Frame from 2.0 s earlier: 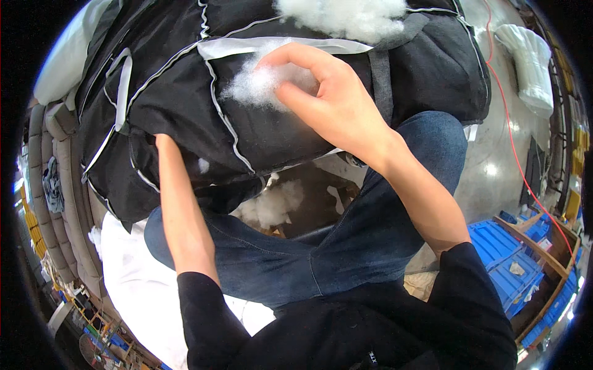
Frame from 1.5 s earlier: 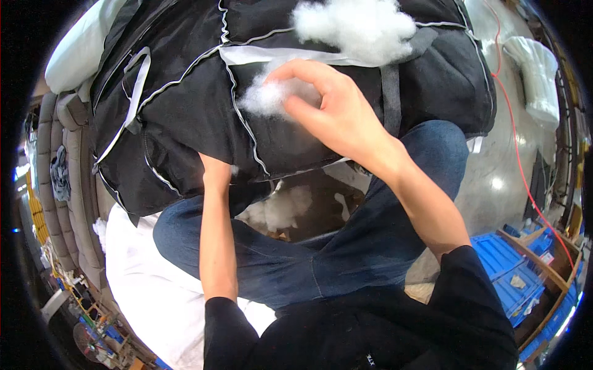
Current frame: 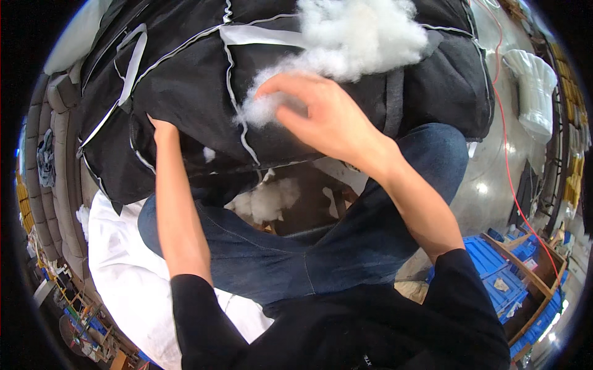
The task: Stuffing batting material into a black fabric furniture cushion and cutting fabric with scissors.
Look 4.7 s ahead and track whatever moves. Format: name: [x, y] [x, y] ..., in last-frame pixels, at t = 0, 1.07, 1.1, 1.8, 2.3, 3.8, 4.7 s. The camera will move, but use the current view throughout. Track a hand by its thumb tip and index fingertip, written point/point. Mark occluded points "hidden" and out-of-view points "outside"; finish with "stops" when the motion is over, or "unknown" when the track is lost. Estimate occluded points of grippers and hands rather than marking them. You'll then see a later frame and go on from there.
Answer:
small white batting tuft: [264, 100] [281, 98] [281, 95] [227, 109] [182, 121] hidden hidden
large white batting clump: [361, 33] [361, 33] [361, 33] [361, 33] [361, 33] [400, 60] [134, 66]
left hand: [177, 89]/[167, 77] [196, 77]/[184, 64] [196, 78]/[184, 65] [229, 145]/[218, 143] [208, 153]/[213, 144] [256, 127]/[255, 103] [133, 68]/[131, 55]
right hand: [287, 108]/[268, 92] [302, 106]/[286, 90] [303, 104]/[286, 87] [245, 115]/[229, 107] [189, 123]/[181, 122] [345, 37]/[343, 21] [435, 8]/[410, 6]

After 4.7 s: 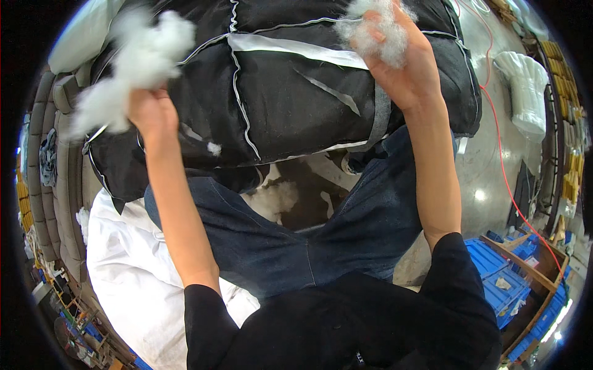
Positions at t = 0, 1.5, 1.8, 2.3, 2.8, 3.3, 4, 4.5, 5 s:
large white batting clump: [137, 65] hidden hidden [165, 87] [238, 130] [210, 111] [85, 183] [85, 193] [87, 189]
left hand: [135, 68]/[133, 57] [93, 137]/[93, 120] [110, 130]/[111, 114] [152, 95]/[161, 78] [250, 108]/[255, 90] [189, 89]/[198, 71] [96, 148]/[92, 137] [86, 140]/[83, 132] [86, 143]/[86, 131]
right hand: [399, 5]/[377, 5] [187, 134]/[191, 132] [178, 125]/[178, 135] [174, 78]/[170, 80] [256, 112]/[246, 91] [249, 77]/[244, 75] [217, 137]/[204, 133] [184, 113]/[170, 106] [193, 132]/[178, 126]

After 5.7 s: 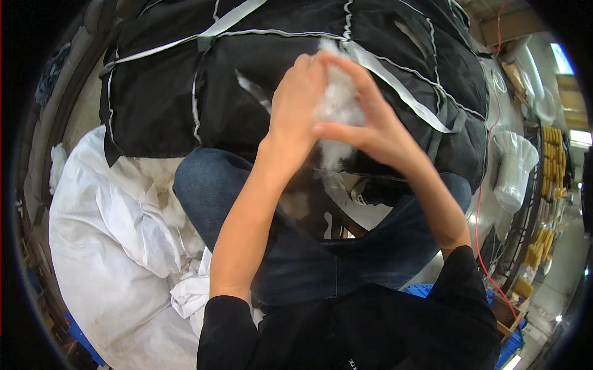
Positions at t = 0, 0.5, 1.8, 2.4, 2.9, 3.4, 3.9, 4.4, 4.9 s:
large white batting clump: [337, 104] [303, 10] [442, 61] [442, 61] [442, 61] [442, 61] [390, 39] [348, 126] hidden
left hand: [330, 85]/[323, 65] [303, 17]/[276, 0] [279, 104]/[293, 80] [250, 82]/[260, 63] [273, 115]/[282, 88] [253, 112]/[248, 98] [296, 26]/[289, 12] [239, 136]/[243, 117] [274, 90]/[287, 70]
right hand: [326, 127]/[337, 59] [444, 83]/[438, 80] [328, 148]/[329, 129] [326, 162]/[328, 143] [326, 174]/[328, 154] [331, 172]/[332, 155] [340, 181]/[336, 175] [344, 156]/[345, 148] [347, 154]/[346, 148]

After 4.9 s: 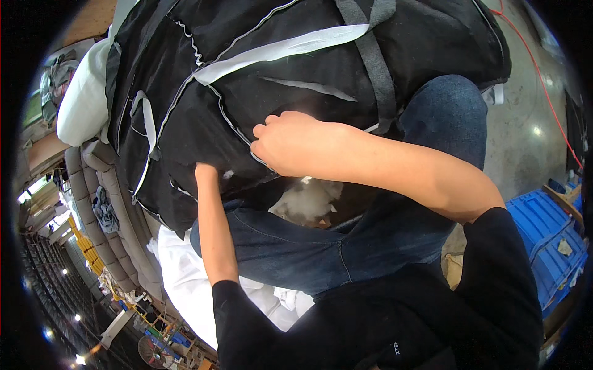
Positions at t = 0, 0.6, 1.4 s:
left hand: [218, 134]/[212, 114] [217, 146]/[208, 126] [222, 151]/[214, 133]
right hand: [273, 159]/[273, 151] [274, 155]/[271, 144] [284, 171]/[285, 154]

